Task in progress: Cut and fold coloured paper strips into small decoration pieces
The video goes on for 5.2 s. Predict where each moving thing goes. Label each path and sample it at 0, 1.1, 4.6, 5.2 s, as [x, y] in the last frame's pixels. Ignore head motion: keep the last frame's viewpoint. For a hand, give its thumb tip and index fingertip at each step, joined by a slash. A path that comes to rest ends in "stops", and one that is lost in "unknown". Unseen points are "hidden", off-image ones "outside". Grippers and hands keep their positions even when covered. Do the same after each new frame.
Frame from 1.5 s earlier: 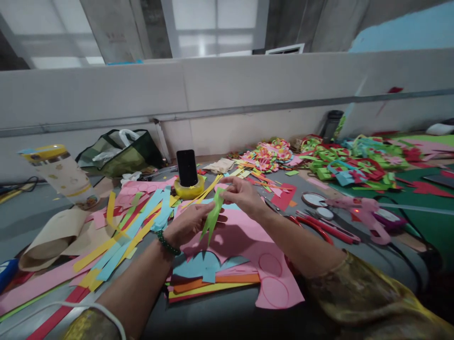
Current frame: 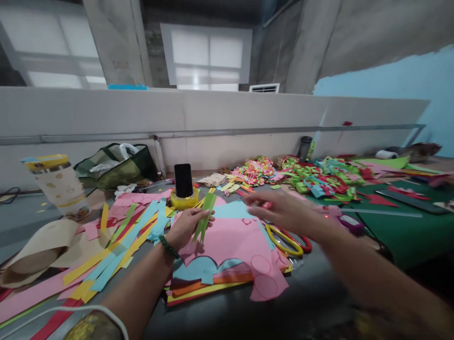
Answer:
folded green paper strips: [206, 213] [209, 218] [216, 207] [216, 207]
left hand: [211, 210]/[214, 213] [213, 218]/[211, 220] [112, 215]/[95, 223] [111, 203]/[110, 204]
right hand: [250, 212]/[248, 207] [212, 198]/[213, 193] [229, 190]/[224, 185] [229, 190]/[224, 185]

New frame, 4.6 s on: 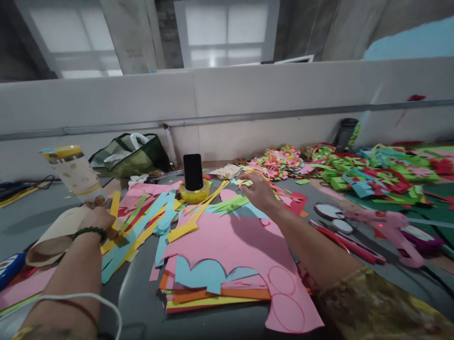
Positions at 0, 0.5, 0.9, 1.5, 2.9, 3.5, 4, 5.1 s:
red paper strip: hidden hidden hidden hidden [147, 212] [147, 212] [135, 212] [178, 195]
yellow paper strip: [114, 207] [106, 217] [127, 216] [142, 205] hidden hidden hidden hidden
left hand: [120, 207]/[103, 214] [118, 194]/[117, 195] [130, 206]/[129, 205] [145, 226]/[141, 215] [138, 224]/[135, 216] [142, 219]/[135, 220] [133, 225]/[133, 222] [176, 192]/[181, 186]
right hand: [244, 185]/[238, 180] [243, 185]/[238, 179] [239, 186]/[235, 183] [239, 187]/[236, 184] [233, 192]/[230, 193] [234, 194]/[230, 195] [235, 195]/[230, 196] [220, 209]/[206, 198]

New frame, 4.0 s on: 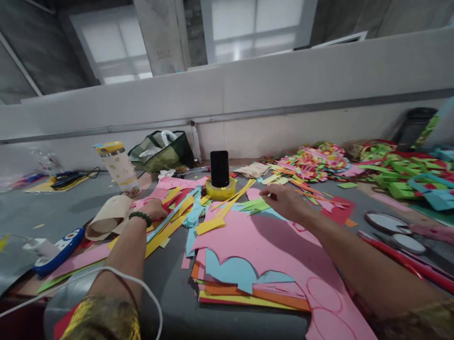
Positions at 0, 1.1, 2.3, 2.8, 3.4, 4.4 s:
red paper strip: [167, 204] [215, 192] [235, 215] [250, 244] [245, 250] [249, 227]
left hand: [165, 216]/[165, 214] [209, 189]/[215, 183] [233, 205]/[240, 204] [256, 220]/[262, 231] [255, 224]/[259, 234] [258, 226]/[260, 237]
right hand: [267, 196]/[261, 197] [255, 210]/[242, 197] [237, 228]/[253, 241] [247, 203]/[249, 209] [243, 214]/[245, 207] [256, 197]/[258, 193]

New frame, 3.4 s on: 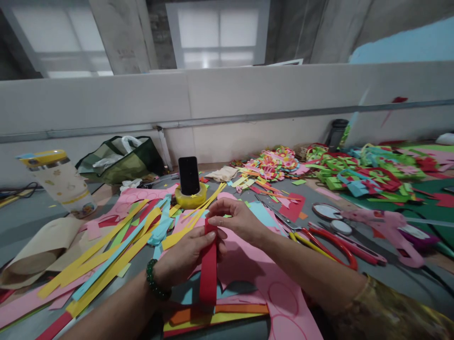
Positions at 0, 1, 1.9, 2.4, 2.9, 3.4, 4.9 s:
red paper strip: [209, 263] [213, 235] [212, 204] [210, 205] [206, 203] [194, 205] [191, 243]
scissors with red and yellow handles: [298, 231] [298, 231] [298, 231] [298, 231] [298, 231] [298, 231] [314, 289]
left hand: [219, 231]/[225, 240] [222, 232]/[226, 243] [199, 215]/[195, 220] [194, 216]/[187, 219] [186, 204]/[182, 211] [181, 202]/[185, 201] [200, 217]/[211, 226]
right hand: [208, 222]/[211, 214] [220, 203]/[223, 197] [234, 187]/[239, 182] [231, 194]/[232, 186] [230, 194]/[233, 187] [215, 213]/[217, 205] [451, 336]/[290, 285]

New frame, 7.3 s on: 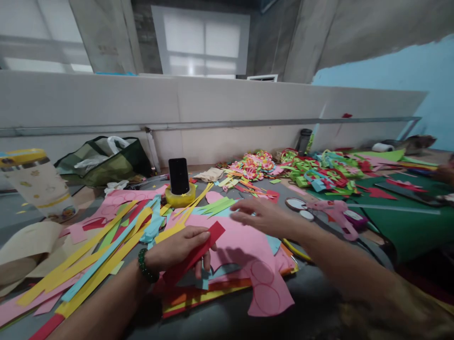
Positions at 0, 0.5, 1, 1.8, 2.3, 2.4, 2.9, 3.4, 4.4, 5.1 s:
red paper strip: [196, 252] [197, 238] [199, 228] [203, 236] [209, 224] [209, 225] [198, 250] [211, 228] [211, 224] [212, 220]
left hand: [213, 234]/[214, 251] [205, 239]/[204, 251] [182, 240]/[187, 244] [209, 230]/[210, 248] [212, 227]/[209, 242] [214, 227]/[209, 243] [214, 223]/[219, 242] [214, 226]/[214, 243] [212, 228]/[212, 246] [208, 228]/[210, 242]
right hand: [233, 215]/[233, 217] [215, 224]/[216, 224] [217, 216]/[213, 215] [212, 226]/[207, 224] [214, 216]/[212, 221] [213, 212]/[212, 221] [212, 223]/[211, 224] [210, 217]/[210, 227] [217, 211]/[217, 213] [220, 207]/[220, 208]

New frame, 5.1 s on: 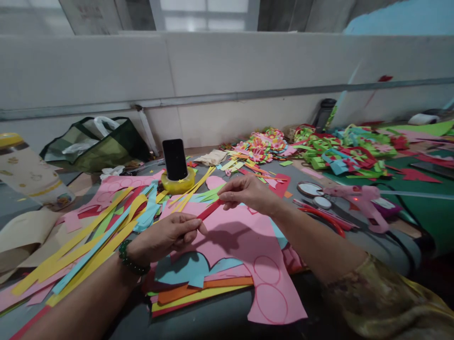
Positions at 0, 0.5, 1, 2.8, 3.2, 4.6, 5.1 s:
red paper strip: [209, 211] [195, 236] [198, 235] [210, 216] [192, 243] [207, 227] [204, 209]
left hand: [204, 221]/[206, 235] [207, 217]/[216, 236] [211, 218]/[216, 241] [204, 228]/[210, 243] [211, 224]/[214, 235] [213, 224]/[213, 242] [192, 216]/[191, 227]
right hand: [218, 197]/[218, 197] [213, 208]/[212, 207] [207, 214]/[208, 213] [224, 199]/[227, 198] [209, 220]/[212, 219] [209, 222]/[211, 224] [221, 197]/[224, 199]

